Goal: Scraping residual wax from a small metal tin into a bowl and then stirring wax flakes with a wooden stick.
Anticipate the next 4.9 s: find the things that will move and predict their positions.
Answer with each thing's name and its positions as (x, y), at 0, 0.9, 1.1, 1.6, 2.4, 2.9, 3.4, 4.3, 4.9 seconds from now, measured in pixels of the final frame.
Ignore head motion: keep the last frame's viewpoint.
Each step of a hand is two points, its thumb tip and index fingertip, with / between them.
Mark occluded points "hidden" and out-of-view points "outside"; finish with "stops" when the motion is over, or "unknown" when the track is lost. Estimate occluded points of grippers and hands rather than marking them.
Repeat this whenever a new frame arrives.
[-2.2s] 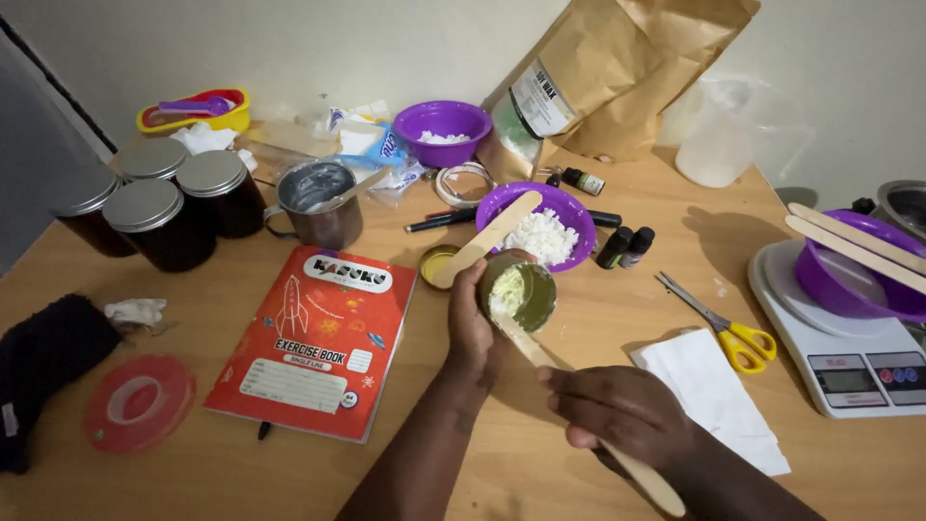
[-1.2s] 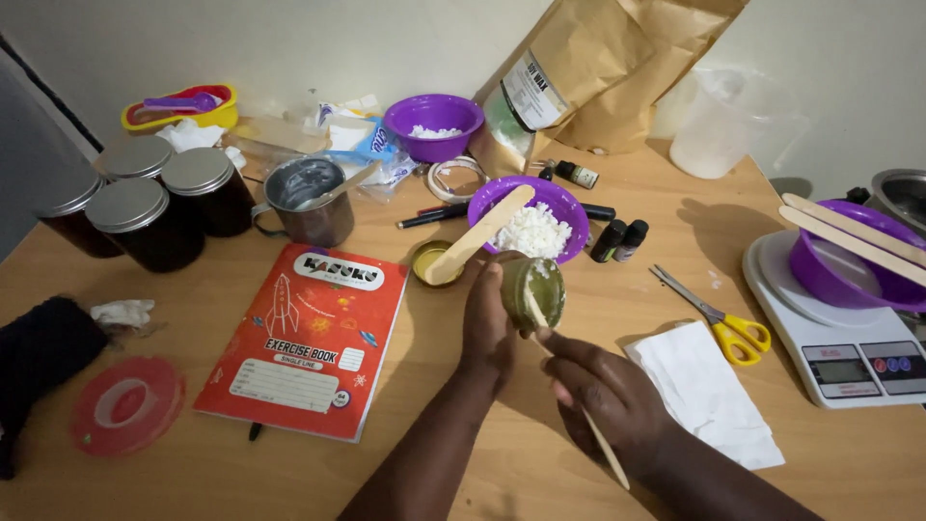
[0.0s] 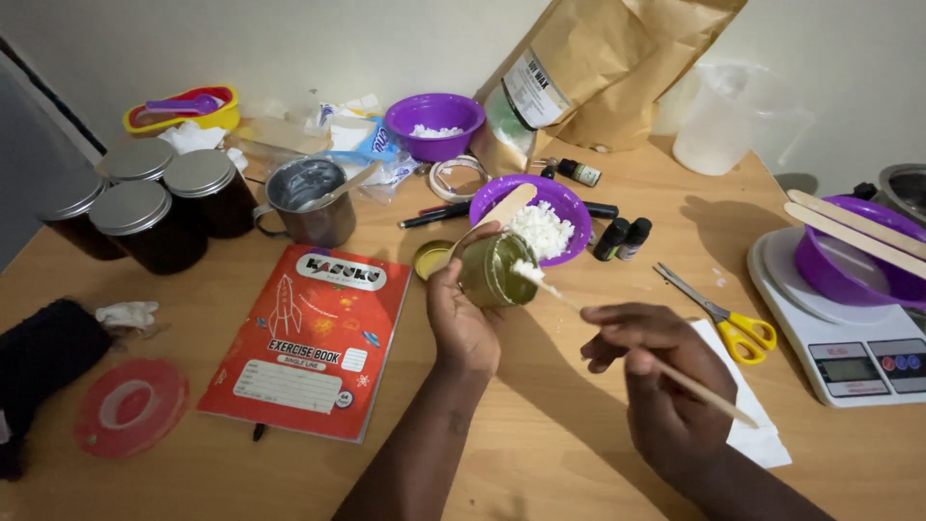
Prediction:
wax-tipped wooden stick: (637, 347) (558, 383) (546, 378) (578, 381) (554, 377) (560, 378) (551, 382) (548, 378) (566, 377)
left hand: (455, 264)/(492, 230) (461, 253)/(487, 249) (462, 254)/(489, 249) (449, 248)/(476, 243) (455, 251)/(478, 247) (467, 250)/(493, 252) (451, 250)/(476, 247) (451, 249)/(472, 249) (481, 250)/(507, 251)
right hand: (636, 355)/(613, 341) (531, 397)/(530, 375) (519, 400)/(525, 374) (561, 386)/(561, 376) (525, 396)/(546, 404) (526, 397)/(555, 388) (552, 402)/(540, 399) (526, 400)/(527, 390) (559, 389)/(548, 379)

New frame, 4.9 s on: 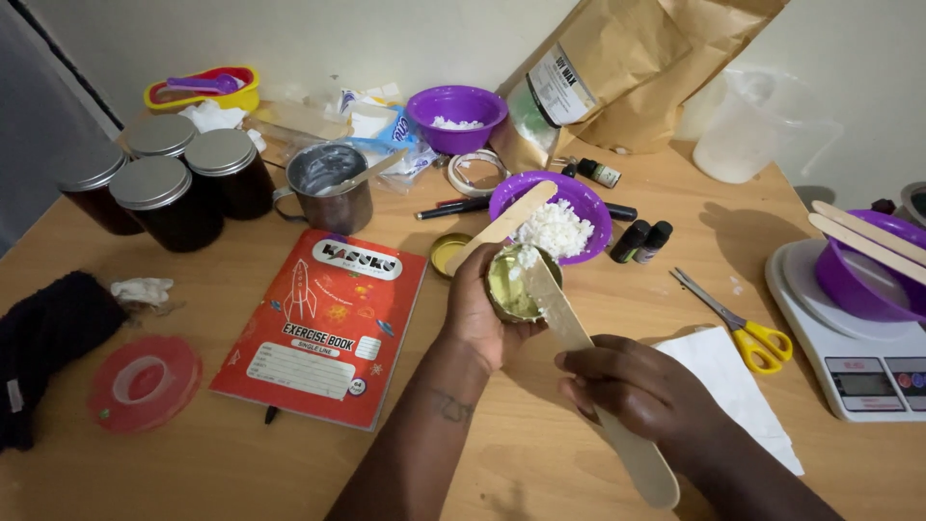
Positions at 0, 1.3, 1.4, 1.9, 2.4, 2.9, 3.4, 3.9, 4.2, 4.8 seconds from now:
small gold metal tin: (521, 284) (530, 302) (528, 299) (518, 288) (522, 292) (528, 306) (536, 254) (529, 274) (527, 278) (523, 286)
wax-tipped wooden stick: (595, 376) (591, 387) (589, 389) (587, 381) (594, 381) (607, 409) (651, 381) (658, 389) (631, 383) (621, 378)
left hand: (507, 245)/(532, 247) (526, 250)/(533, 266) (520, 251)/(528, 265) (501, 249)/(512, 259) (510, 252)/(531, 264) (529, 261)/(558, 291) (513, 243)/(560, 245) (508, 234)/(537, 249) (504, 238)/(536, 264) (508, 245)/(544, 282)
right hand: (588, 388)/(577, 377) (565, 399)/(575, 396) (570, 403)/(564, 395) (565, 400)/(573, 394) (576, 402)/(570, 391) (575, 424)/(594, 427) (625, 387)/(615, 364) (626, 385)/(619, 372) (606, 382)/(599, 355) (605, 385)/(604, 385)

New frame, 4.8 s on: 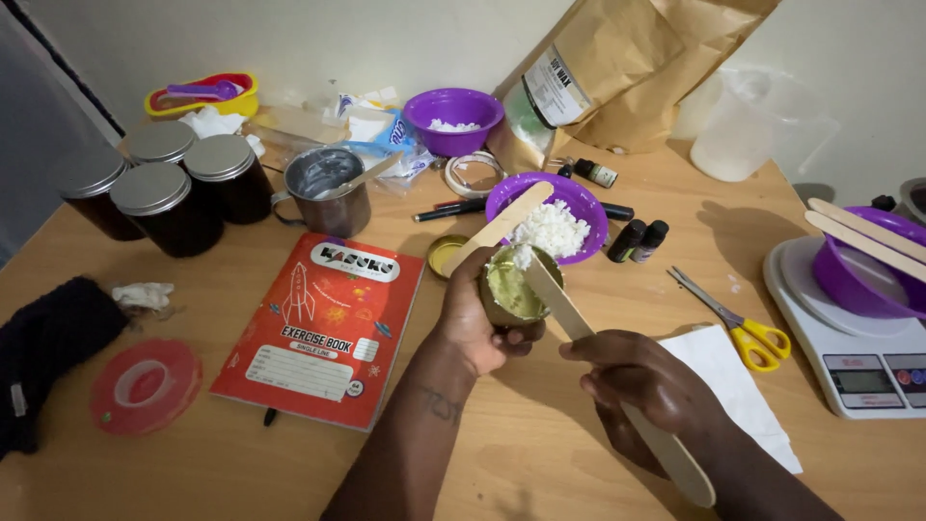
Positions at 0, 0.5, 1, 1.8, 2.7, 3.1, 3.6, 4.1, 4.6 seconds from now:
small gold metal tin: (518, 287) (528, 314) (538, 339) (542, 347) (546, 328) (539, 327) (536, 327) (553, 365) (564, 378)
wax-tipped wooden stick: (613, 376) (668, 363) (693, 368) (702, 380) (691, 401) (674, 394) (663, 372) (673, 327) (703, 372)
left hand: (503, 246)/(539, 282) (523, 263)/(572, 333) (549, 284)/(568, 342) (560, 295)/(558, 333) (546, 273)/(565, 316) (538, 271)/(577, 312) (535, 270)/(575, 313) (571, 314)/(605, 361) (590, 327)/(555, 365)
right hand: (598, 383)/(596, 384) (671, 374)/(640, 367) (691, 367)/(655, 369) (703, 386)/(664, 395) (641, 394)/(706, 383) (632, 397)/(671, 376) (629, 380)/(663, 366) (651, 334)/(660, 334) (677, 380)/(634, 384)

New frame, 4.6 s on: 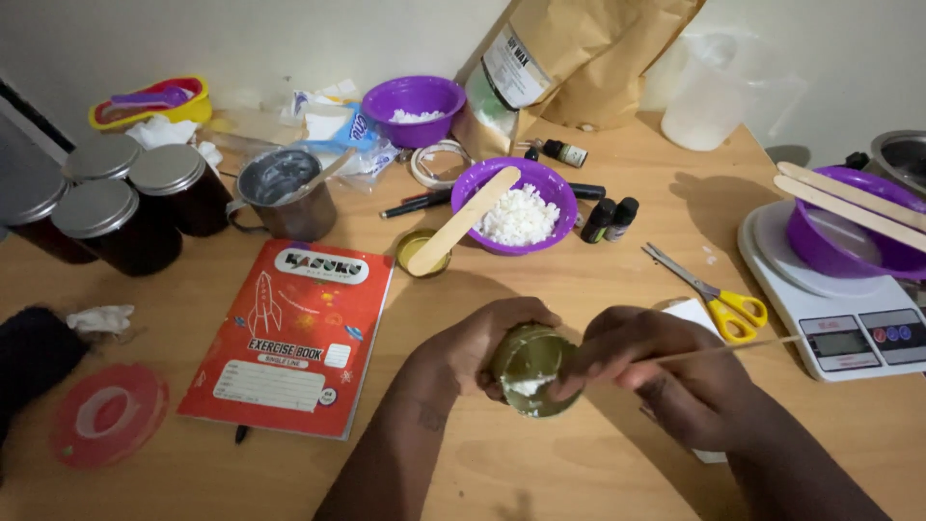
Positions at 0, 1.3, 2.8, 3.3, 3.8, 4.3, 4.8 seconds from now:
small gold metal tin: (535, 370) (487, 284) (487, 282) (482, 277) (553, 333) (536, 330) (553, 361)
wax-tipped wooden stick: (658, 360) (635, 387) (639, 346) (682, 328) (644, 246) (637, 241) (625, 242)
left hand: (559, 316)/(525, 358) (465, 260)/(491, 245) (457, 244)/(492, 243) (467, 231)/(487, 258) (562, 361)/(548, 285) (542, 284)/(506, 269) (418, 234)/(423, 236)
right hand: (631, 371)/(591, 378) (581, 383)/(616, 364) (583, 344)/(624, 330) (633, 320)/(683, 309) (642, 250)/(649, 235) (639, 246)/(639, 222) (624, 243)/(618, 223)

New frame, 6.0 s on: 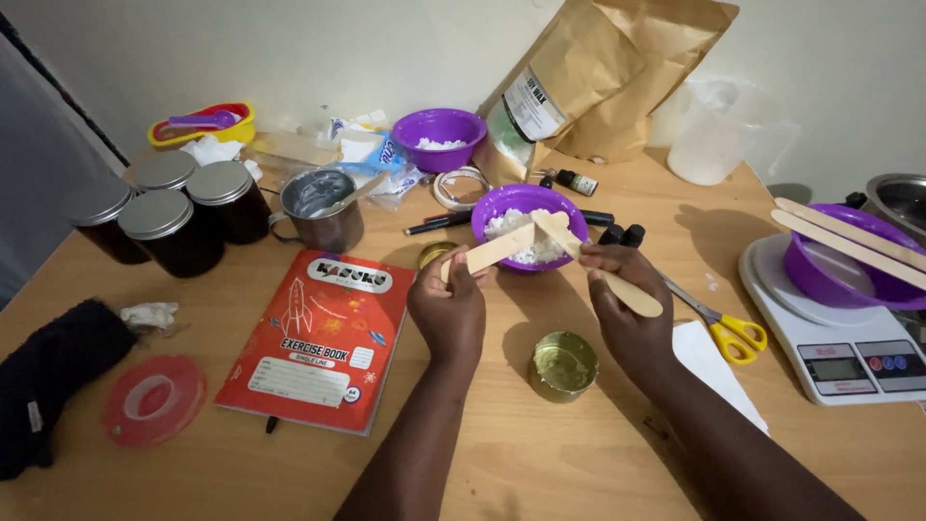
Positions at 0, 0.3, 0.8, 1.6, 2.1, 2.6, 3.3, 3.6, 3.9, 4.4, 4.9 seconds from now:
small gold metal tin: (561, 366) (561, 366) (561, 366) (561, 366) (561, 366) (561, 366) (561, 366) (561, 366) (561, 366) (556, 318) (548, 292)
wax-tipped wooden stick: (596, 263) (600, 265) (595, 269) (574, 276) (597, 245) (601, 247) (630, 236) (638, 234) (631, 236) (648, 234) (627, 237)
flat wooden stick: (489, 252) (491, 253) (481, 254) (478, 245) (502, 242) (516, 254) (497, 223) stops
left hand: (461, 259)/(464, 249) (461, 257)/(465, 248) (444, 253)/(448, 246) (474, 256)/(491, 249) (496, 264)/(511, 258) (509, 280)/(530, 270) (448, 237)/(454, 235) (456, 236)/(450, 243) (521, 291)/(480, 282) (567, 365)/(550, 298) (586, 316)/(545, 283)
right hand: (594, 271)/(584, 263) (599, 269)/(585, 264) (594, 274)/(582, 266) (580, 298)/(563, 284) (601, 260)/(589, 247) (610, 261)/(593, 247) (642, 235)/(643, 230) (665, 228)/(647, 228) (667, 230)/(644, 233) (676, 229)/(665, 236) (652, 238)/(637, 236)

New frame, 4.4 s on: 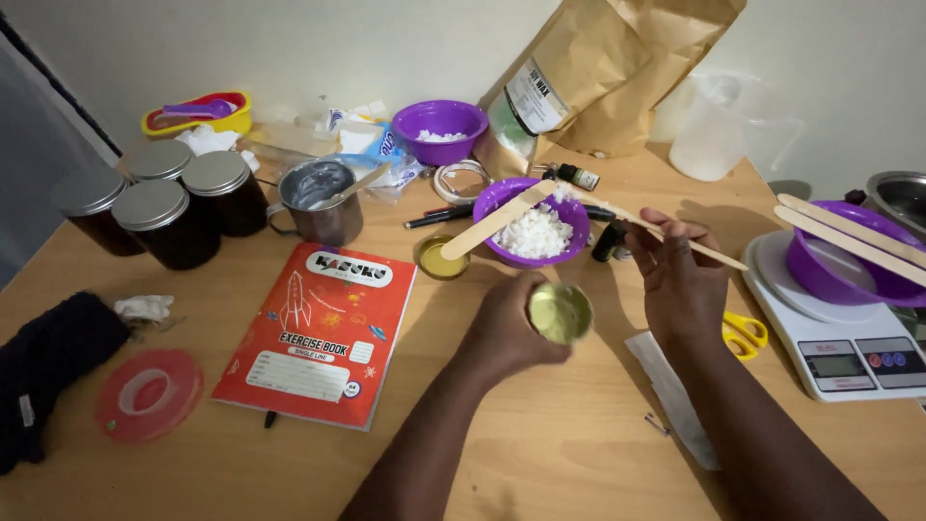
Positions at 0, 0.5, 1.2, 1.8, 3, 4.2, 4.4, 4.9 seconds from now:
small gold metal tin: (558, 313) (551, 285) (508, 252) (518, 265) (524, 264) (473, 227) (455, 241) (482, 251)
wax-tipped wooden stick: (651, 229) (630, 232) (650, 224) (624, 311) (600, 315) (665, 322) (659, 326) (605, 350)
left hand: (568, 360)/(552, 293) (589, 310)/(547, 277) (530, 283)/(493, 217) (544, 283)/(496, 232) (550, 295)/(504, 244) (431, 232)/(470, 215) (412, 229)/(479, 214) (449, 238)/(493, 235)
right hand: (679, 223)/(669, 231) (655, 232)/(640, 230) (733, 225)/(678, 223) (635, 306)/(642, 303) (593, 317)/(601, 314) (686, 367)/(705, 354) (681, 364)/(699, 351) (601, 387)/(601, 376)

